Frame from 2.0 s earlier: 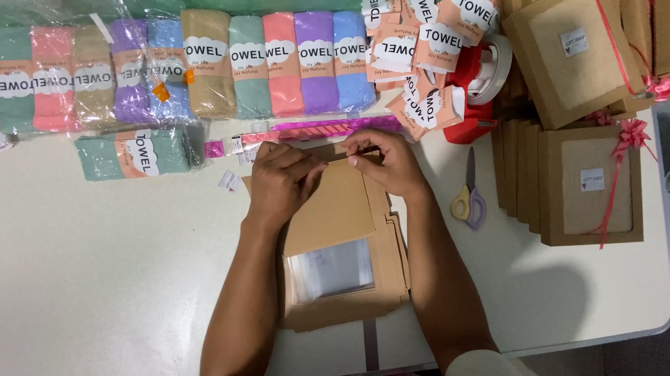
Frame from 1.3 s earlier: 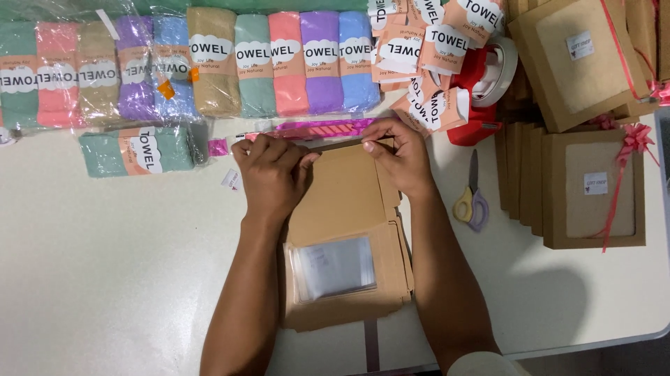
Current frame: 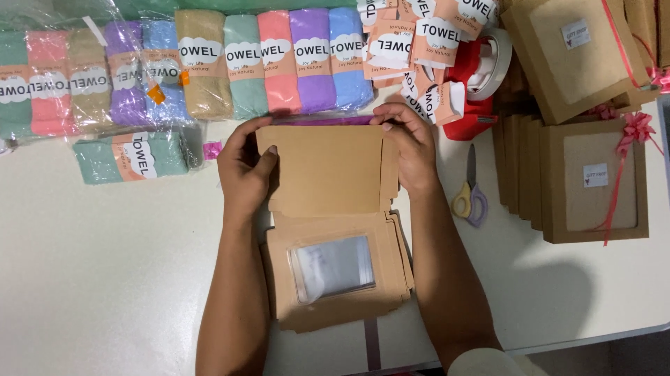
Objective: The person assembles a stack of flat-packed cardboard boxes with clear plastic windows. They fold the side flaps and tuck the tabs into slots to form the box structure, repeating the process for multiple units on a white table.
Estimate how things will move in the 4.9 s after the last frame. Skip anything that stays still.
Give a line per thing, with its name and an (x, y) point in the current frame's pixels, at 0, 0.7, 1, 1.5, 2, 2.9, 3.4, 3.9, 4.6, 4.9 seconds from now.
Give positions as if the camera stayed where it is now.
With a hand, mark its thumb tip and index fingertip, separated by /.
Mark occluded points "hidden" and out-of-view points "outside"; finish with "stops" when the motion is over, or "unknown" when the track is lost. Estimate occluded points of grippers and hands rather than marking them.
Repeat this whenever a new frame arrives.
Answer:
flat brown cardboard box with clear window: (327, 171) (327, 172) (327, 173) (327, 174) (326, 180) (328, 188) (328, 191) (330, 188) (326, 176) (325, 175)
left hand: (270, 154)/(264, 122) (270, 134)/(266, 139) (270, 133)/(263, 140) (276, 141)/(262, 139) (273, 139)/(264, 135) (280, 150)/(272, 143) (285, 153)/(272, 155) (276, 159)/(283, 150) (266, 140)/(267, 144) (268, 139)/(269, 146)
right hand: (385, 122)/(378, 110) (383, 130)/(378, 109) (394, 115)/(382, 106) (391, 113)/(380, 107) (373, 131)/(374, 113) (366, 138)/(370, 131) (362, 141)/(365, 135) (376, 138)/(361, 139) (390, 116)/(384, 114) (383, 121)/(376, 118)

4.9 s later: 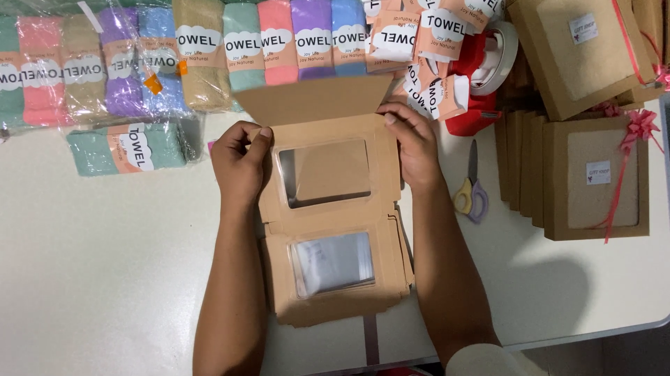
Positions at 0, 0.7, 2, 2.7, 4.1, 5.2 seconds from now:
flat brown cardboard box with clear window: (326, 170) (327, 169) (331, 160) (332, 156) (333, 152) (333, 150)
left hand: (268, 132)/(269, 139) (253, 134)/(269, 128) (251, 132)/(268, 120) (253, 132)/(271, 143) (285, 152)/(274, 111) (281, 166)/(271, 108)
right hand: (385, 115)/(378, 112) (373, 116)/(376, 116) (389, 113)/(384, 97) stops

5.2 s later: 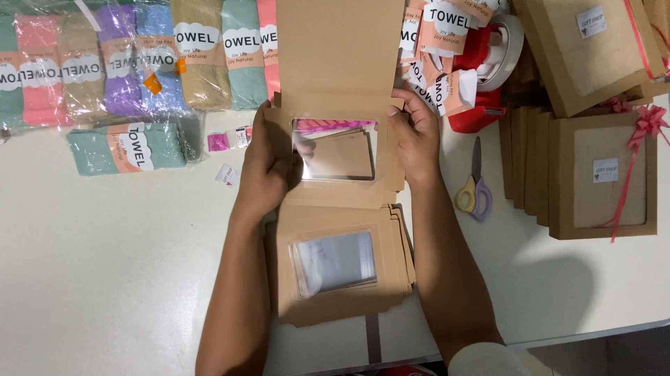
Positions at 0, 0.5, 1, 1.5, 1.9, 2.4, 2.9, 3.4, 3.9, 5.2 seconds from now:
left hand: (282, 165)/(271, 106) (298, 158)/(259, 106) (302, 151)/(255, 99) (307, 147)/(259, 94) (301, 143)/(262, 97) (249, 126)/(270, 101) (269, 129)/(287, 116) (273, 128)/(288, 119) (264, 128)/(288, 123) (266, 138)/(283, 133)

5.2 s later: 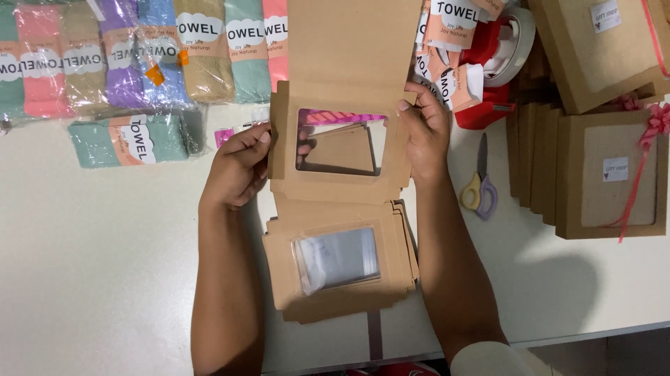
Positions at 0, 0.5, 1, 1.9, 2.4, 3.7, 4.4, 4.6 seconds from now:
left hand: (269, 133)/(287, 128) (284, 133)/(297, 122) (268, 145)/(282, 129) (281, 160)/(286, 143) (269, 138)/(278, 144) (269, 133)/(277, 136) (278, 136)/(282, 139) (277, 137)/(281, 139)

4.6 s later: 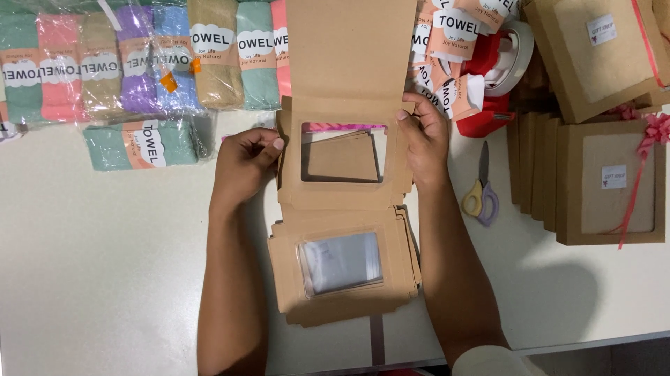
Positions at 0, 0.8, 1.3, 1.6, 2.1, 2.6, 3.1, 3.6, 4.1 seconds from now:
left hand: (283, 142)/(287, 145) (276, 138)/(286, 135) (287, 138)/(288, 138) (287, 138)/(286, 140) (273, 129)/(281, 142) (275, 129)/(279, 149) (279, 129)/(279, 145) (283, 134)/(281, 153) (289, 139)/(281, 163)

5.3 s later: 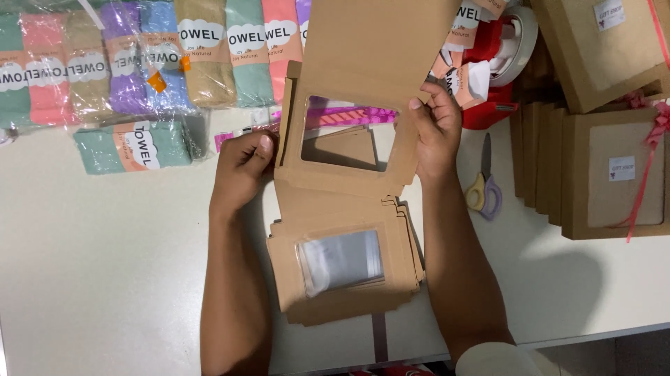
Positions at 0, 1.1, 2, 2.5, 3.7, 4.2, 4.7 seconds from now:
flat brown cardboard box with clear window: (349, 134) (339, 148) (335, 153) (335, 158) (337, 136) (337, 130) (335, 117)
left hand: (270, 134)/(270, 170) (278, 129)/(272, 157) (271, 122)/(269, 145) (265, 123)/(265, 150) (278, 139)/(270, 139) (287, 150)/(276, 136) (288, 148)/(273, 137)
right hand: (416, 96)/(422, 83) (398, 104)/(402, 88) (392, 108)/(396, 92) (390, 109)/(392, 93) (399, 101)/(403, 78) (405, 99)/(410, 75) (401, 101)/(407, 74)

